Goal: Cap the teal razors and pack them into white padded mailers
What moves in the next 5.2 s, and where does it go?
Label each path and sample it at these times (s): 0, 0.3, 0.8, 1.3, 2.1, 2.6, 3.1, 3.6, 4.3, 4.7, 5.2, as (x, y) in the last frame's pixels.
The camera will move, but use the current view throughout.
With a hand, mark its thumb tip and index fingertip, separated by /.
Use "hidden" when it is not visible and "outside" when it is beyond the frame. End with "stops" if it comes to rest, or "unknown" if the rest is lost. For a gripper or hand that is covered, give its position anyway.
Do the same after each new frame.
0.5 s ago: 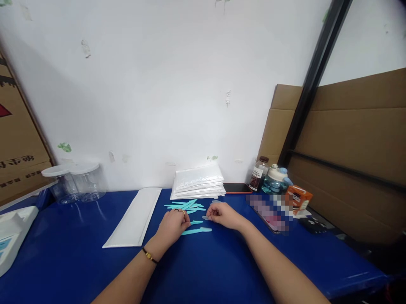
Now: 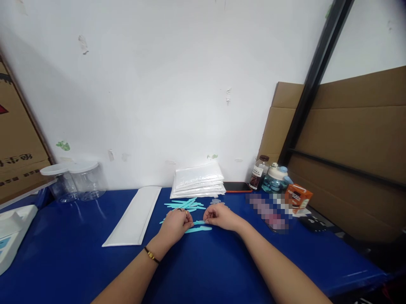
teal razor: hidden (185, 212) (184, 214) (190, 215) (191, 228) stops
teal razor: hidden hidden hidden hidden (191, 207) (190, 208) (192, 211) (193, 214) (193, 217) (193, 220) (193, 220)
clear razor cap: hidden hidden (214, 209) (208, 209) (209, 228) stops
clear razor cap: hidden hidden hidden hidden hidden (219, 207) (210, 210) (207, 213) (205, 216) (208, 219) (208, 219)
clear razor cap: hidden hidden hidden hidden hidden hidden hidden hidden hidden (235, 212) (223, 212)
left hand: (192, 224)/(191, 226) (187, 216)/(186, 214) (178, 216)/(178, 217) (183, 217)/(182, 219) (185, 219)/(185, 215) (180, 209)/(179, 214) (185, 210)/(184, 215) (186, 212)/(186, 217) (187, 215)/(188, 219) (181, 211)/(185, 207) (182, 210)/(182, 213)
right hand: (207, 222)/(205, 223) (216, 207)/(212, 208) (219, 213)/(216, 213) (209, 208)/(210, 206) (223, 201)/(221, 202) (223, 209)/(221, 210) (212, 212)/(210, 213) (210, 214)/(209, 215) (209, 217)/(207, 218) (240, 209)/(230, 207) (229, 217)/(227, 215)

